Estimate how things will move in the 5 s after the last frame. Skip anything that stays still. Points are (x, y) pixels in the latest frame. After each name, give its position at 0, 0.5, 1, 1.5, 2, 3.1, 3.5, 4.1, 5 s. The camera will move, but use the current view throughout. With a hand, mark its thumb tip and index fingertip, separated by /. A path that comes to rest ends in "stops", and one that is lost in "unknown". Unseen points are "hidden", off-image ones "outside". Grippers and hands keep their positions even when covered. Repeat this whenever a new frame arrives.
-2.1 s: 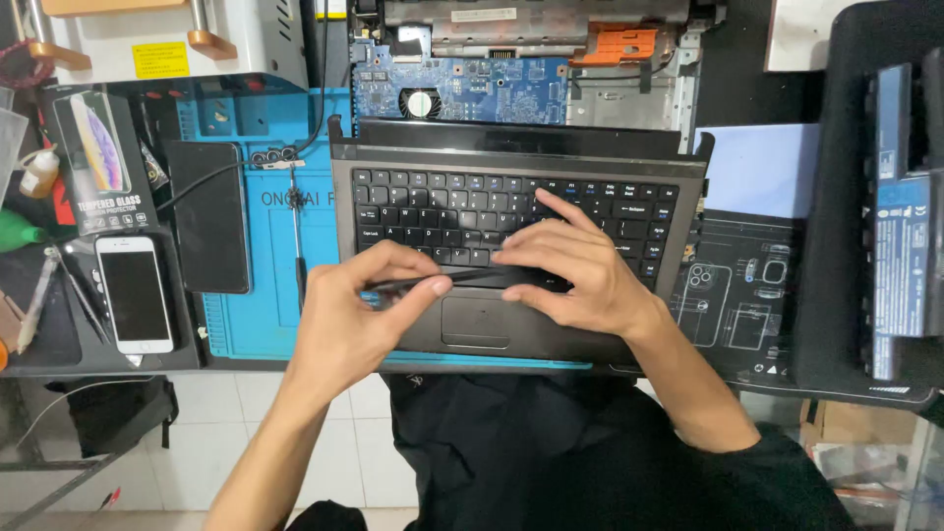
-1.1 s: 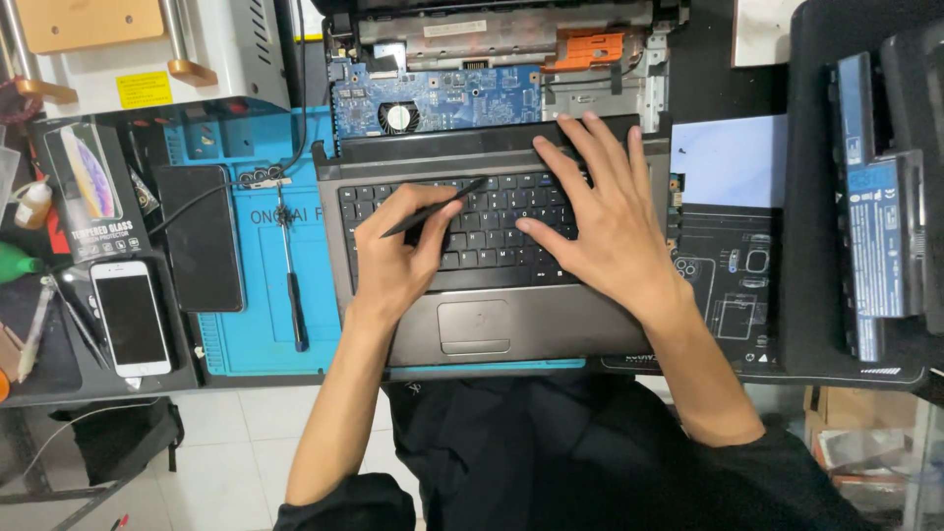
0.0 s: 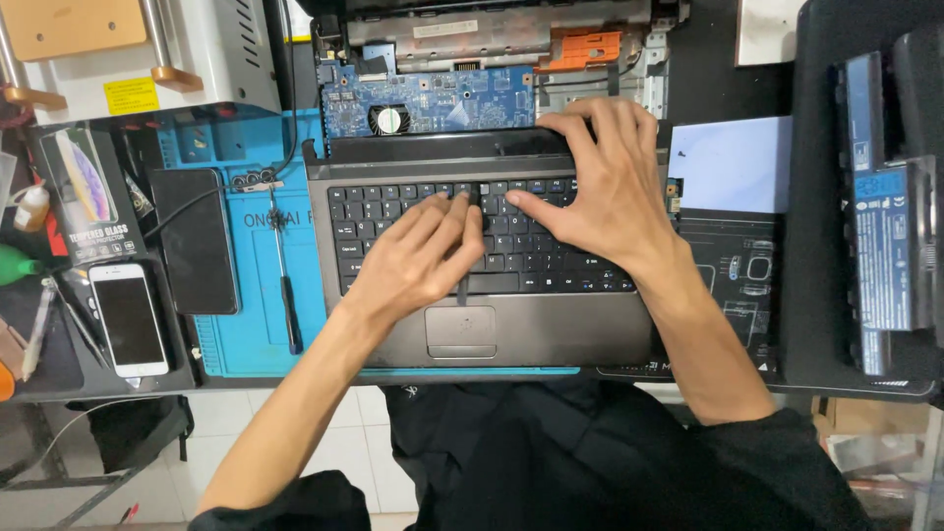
black plastic spudger: (468, 245) (435, 230) (423, 210) (404, 185) (440, 245) (347, 250) (377, 257) (360, 257) (385, 249)
left hand: (461, 231)/(474, 212) (447, 226)/(449, 212) (441, 211)/(441, 191) (430, 186)/(435, 180) (455, 237)/(455, 211) (361, 237)/(358, 215) (367, 243)/(375, 215) (366, 236)/(366, 215) (397, 237)/(401, 206)
right hand: (515, 201)/(546, 121) (519, 187)/(544, 124) (537, 170)/(549, 124) (525, 194)/(548, 122) (523, 183)/(546, 119) (523, 182)/(544, 120) (522, 181)/(545, 124) (524, 177)/(528, 113) (465, 186)/(469, 128)

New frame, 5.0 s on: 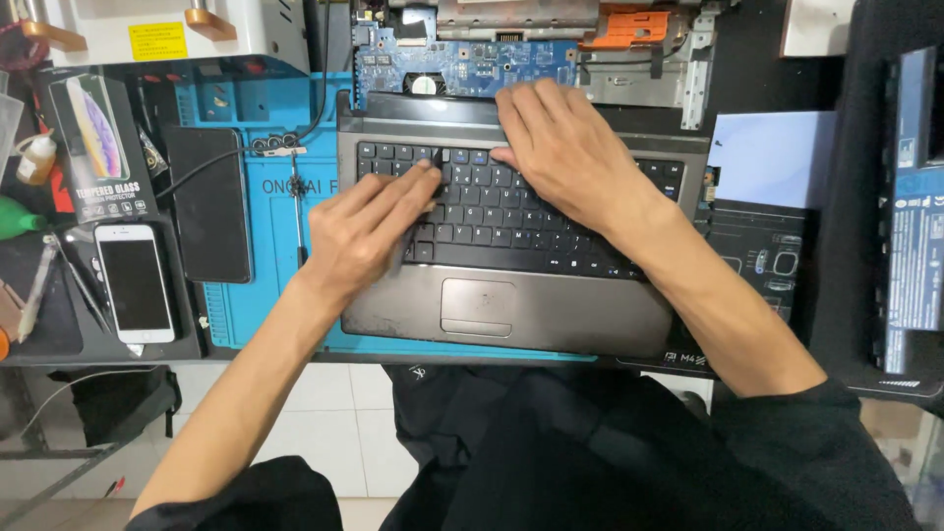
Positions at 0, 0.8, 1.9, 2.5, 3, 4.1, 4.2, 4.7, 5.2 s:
black plastic spudger: (415, 215) (406, 210) (394, 160) (439, 224) (409, 173) (317, 207) (311, 209) (267, 226) (277, 224)
left hand: (426, 204)/(436, 171) (419, 197)/(429, 167) (416, 164)/(427, 144) (431, 207)/(445, 178) (429, 173)/(435, 152) (311, 239)/(326, 171) (305, 249)/(317, 171) (257, 253)/(272, 186) (290, 256)/(276, 208)
right hand: (497, 158)/(509, 97) (496, 158)/(510, 97) (495, 159)/(509, 95) (498, 160)/(509, 93) (496, 164)/(506, 94) (472, 216)/(459, 138) (446, 252)/(424, 167) (405, 249)/(377, 172) (388, 254)/(355, 180)

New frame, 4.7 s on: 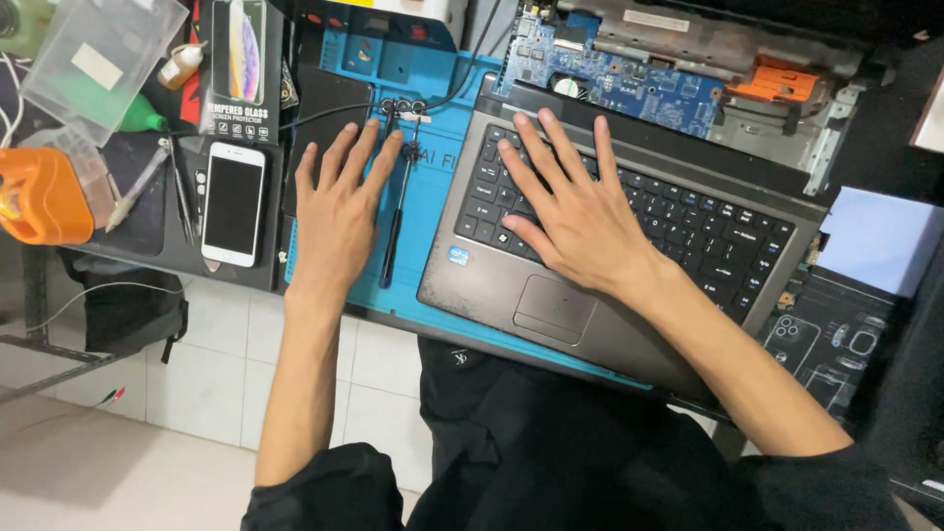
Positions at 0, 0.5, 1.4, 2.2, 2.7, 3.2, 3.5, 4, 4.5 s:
small thin metal blade: (411, 118) (411, 118) (411, 118) (411, 118) (411, 118) (411, 118) (418, 90) stops
left hand: (356, 194)/(395, 133) (388, 204)/(395, 154) (393, 194)/(388, 170) (419, 177)/(407, 155) (381, 172)/(369, 157) (401, 122)/(404, 87) (404, 102)/(408, 81) (414, 99)/(413, 86) (411, 93)/(415, 88)
right hand: (505, 225)/(505, 144) (488, 225)/(481, 147) (579, 172)/(593, 140) (565, 227)/(570, 173) (570, 235)/(577, 177) stops

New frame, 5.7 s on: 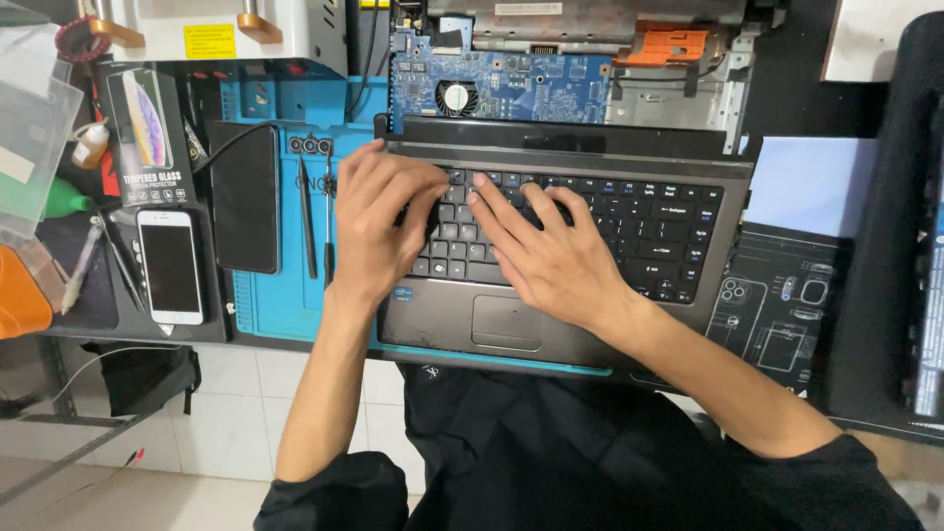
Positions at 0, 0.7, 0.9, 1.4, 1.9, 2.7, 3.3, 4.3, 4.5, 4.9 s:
black plastic spudger: (307, 217) (307, 217) (307, 217) (307, 217) (307, 217) (299, 205) (399, 193) (566, 230) (581, 230) (587, 231)
small thin metal blade: (445, 187) (454, 184) (453, 185) (352, 173) (295, 146) stops
left hand: (437, 184)/(438, 183) (446, 216)/(452, 201) (446, 215)/(452, 198) (340, 177)/(328, 170) (282, 149)/(283, 136) (304, 191)/(297, 179) (390, 198)/(367, 181) (573, 242)/(569, 226) (581, 247)/(589, 223) (595, 245)/(608, 215)
right hand: (502, 252)/(478, 197) (499, 255)/(477, 200) (500, 256)/(476, 201) (499, 257)/(476, 203) (499, 254)/(473, 202) (497, 252)/(474, 201) (498, 256)/(477, 204) (654, 180)/(655, 133) stops

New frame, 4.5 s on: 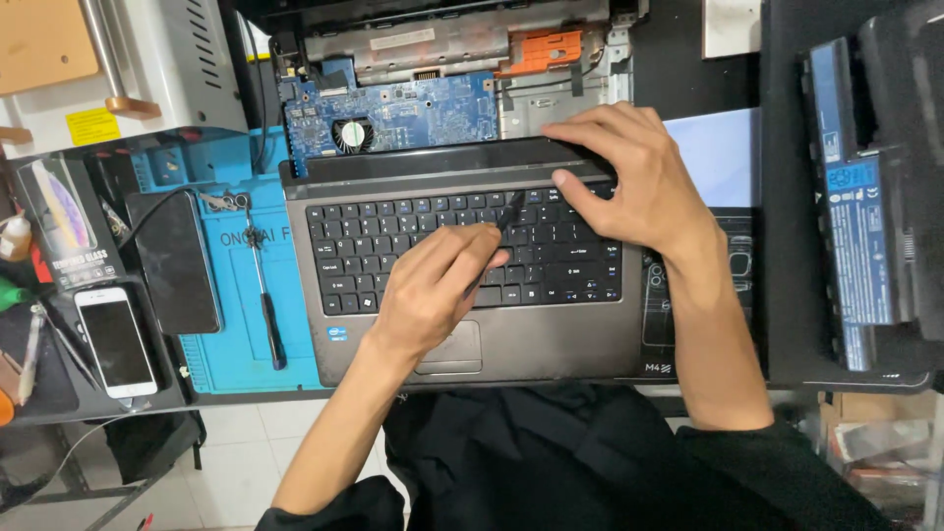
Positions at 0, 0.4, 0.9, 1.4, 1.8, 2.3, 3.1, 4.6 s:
gray laptop top case with keyboard: (470, 261) (469, 257) (454, 253) (455, 251) (454, 253) (454, 253) (452, 254) (460, 250)
black plastic spudger: (496, 242) (502, 242) (476, 228) (447, 202) (443, 197) (444, 190) (490, 229) (489, 197)
left hand: (500, 258)/(495, 236) (513, 255)/(513, 225) (492, 227)/(490, 205) (450, 201)/(460, 188) (445, 194)/(458, 186) (444, 184)/(456, 179) (505, 230)/(504, 204) (501, 198)/(503, 183)
right hand: (562, 178)/(551, 132) (567, 181)/(550, 130) (564, 193)/(545, 126) (563, 185)/(542, 123) (562, 186)/(544, 128) (561, 185)/(544, 129) (560, 180)/(542, 126) (633, 117)/(633, 96)

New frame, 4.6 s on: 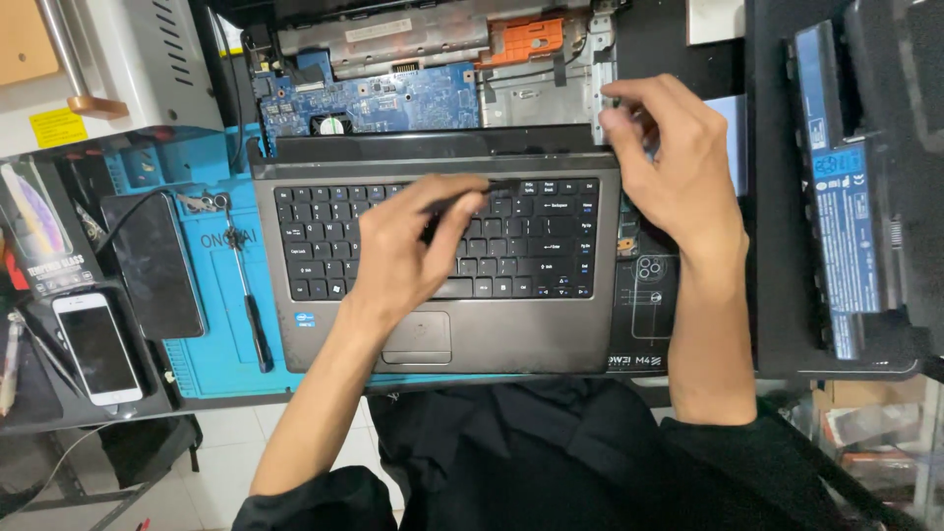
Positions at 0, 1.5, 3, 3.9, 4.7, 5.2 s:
black plastic spudger: (465, 198) (546, 237) (566, 230) (545, 217) (563, 206) (544, 142)
left hand: (475, 198)/(477, 183) (549, 255)/(556, 218) (561, 234)/(582, 201) (539, 219)/(559, 188) (543, 235)/(564, 201) (558, 150)/(549, 151)
right hand: (608, 114)/(608, 92) (597, 118)/(605, 116) (594, 118)/(598, 118) stops

